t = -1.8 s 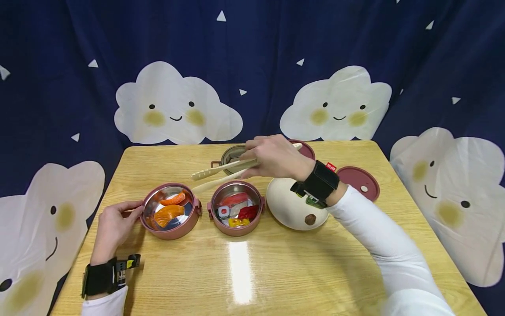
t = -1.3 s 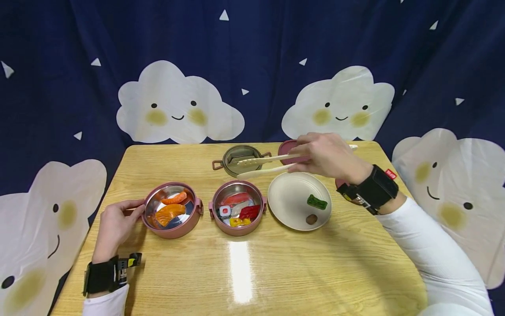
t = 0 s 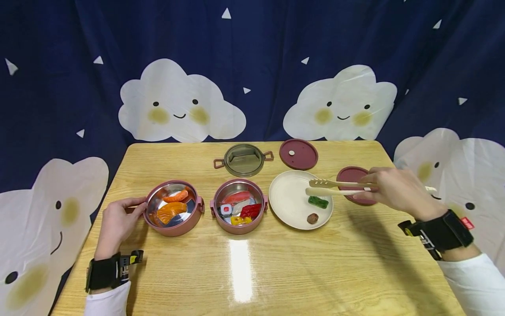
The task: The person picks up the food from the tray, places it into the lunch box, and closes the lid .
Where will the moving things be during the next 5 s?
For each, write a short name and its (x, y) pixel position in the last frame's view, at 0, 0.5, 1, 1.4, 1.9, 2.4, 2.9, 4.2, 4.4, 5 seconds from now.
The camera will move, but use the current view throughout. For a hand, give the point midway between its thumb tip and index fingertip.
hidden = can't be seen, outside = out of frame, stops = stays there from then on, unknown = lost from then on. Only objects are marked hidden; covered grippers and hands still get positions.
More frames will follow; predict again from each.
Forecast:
cream plastic tongs: (363, 188) (372, 198) (370, 197) (369, 197) (357, 187) (330, 175) (298, 168) (220, 176) (212, 181) (204, 193)
green toy vegetable: (318, 202) (318, 202) (318, 200) (316, 200) (303, 191) (279, 183) (248, 183) (183, 202) (177, 209) (176, 220)
right hand: (359, 195) (367, 202) (367, 202) (366, 202) (354, 192) (331, 181) (298, 172) (225, 179) (219, 185) (212, 197)

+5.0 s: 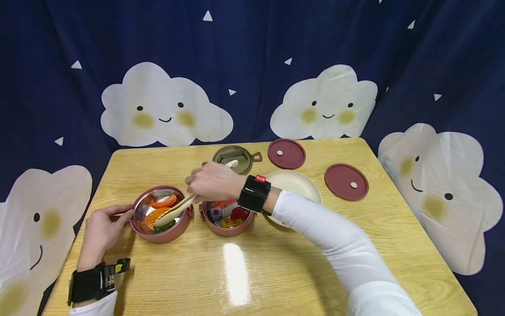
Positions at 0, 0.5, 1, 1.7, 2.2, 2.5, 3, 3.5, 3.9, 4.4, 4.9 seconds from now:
cream plastic tongs: (192, 197) (189, 198) (202, 185) (255, 178) (302, 187) (324, 189) (350, 199) (352, 206) (352, 207) (352, 207) (348, 202)
brown toy mushroom: (301, 216) (301, 216) (301, 216) (301, 216) (301, 216) (301, 216) (301, 216) (301, 216) (302, 213) (303, 213) (298, 205)
right hand: (200, 200) (197, 201) (207, 189) (255, 181) (300, 189) (322, 194) (344, 205) (345, 210) (345, 213) (346, 213) (343, 208)

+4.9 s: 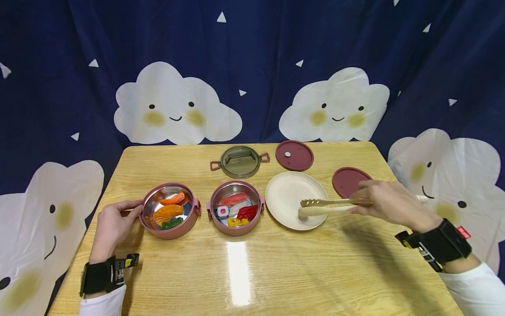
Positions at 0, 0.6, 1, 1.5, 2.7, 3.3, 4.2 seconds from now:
cream plastic tongs: (357, 205) (336, 193) (313, 187) (283, 180) (227, 178) (209, 176) (197, 186)
brown toy mushroom: (306, 207) (284, 196) (262, 192) (236, 190) (185, 194) (177, 198) (181, 203)
right hand: (352, 211) (333, 199) (311, 191) (283, 184) (232, 182) (215, 182) (203, 187)

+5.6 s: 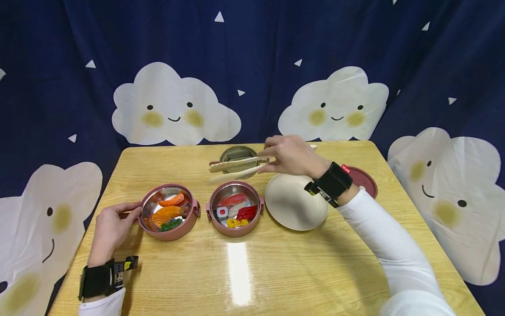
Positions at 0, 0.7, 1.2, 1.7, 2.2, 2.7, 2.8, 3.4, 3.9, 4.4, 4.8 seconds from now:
cream plastic tongs: (260, 163) (307, 177) (319, 191) (320, 197) stops
left hand: (144, 207) (145, 207) (145, 207) (145, 207) (144, 207) (145, 206) (144, 206) (155, 191) (202, 197) (216, 202) (217, 202)
right hand: (261, 166) (305, 179) (319, 193) (319, 199) (319, 200) (329, 194) (336, 191) (363, 178) (375, 178) (373, 183) (374, 187)

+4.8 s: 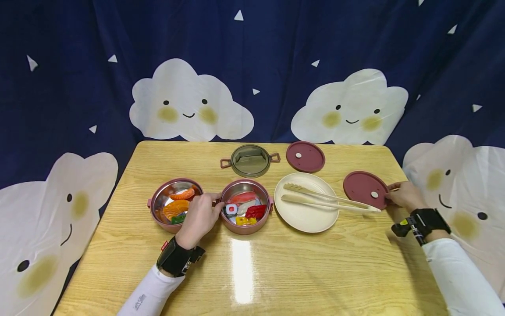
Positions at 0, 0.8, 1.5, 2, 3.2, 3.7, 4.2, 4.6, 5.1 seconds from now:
large maroon lid with white valve: (367, 190) (376, 187) (368, 173) (345, 174) (278, 194) (261, 201) (252, 203) (247, 203) (246, 204)
right hand: (387, 193) (400, 188) (389, 171) (366, 169) (298, 184) (279, 189) (272, 191) (266, 191) (265, 191)

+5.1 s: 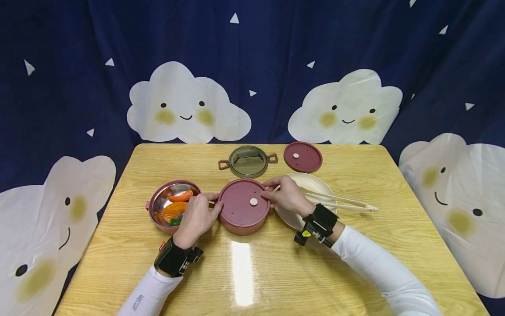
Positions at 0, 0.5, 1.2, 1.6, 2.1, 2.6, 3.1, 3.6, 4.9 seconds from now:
left hand: (225, 199) (224, 199) (224, 199) (224, 199) (237, 203) (241, 206) (240, 206) (241, 206) (222, 193)
right hand: (263, 191) (263, 192) (237, 203) (232, 206) (241, 205) (251, 204) stops

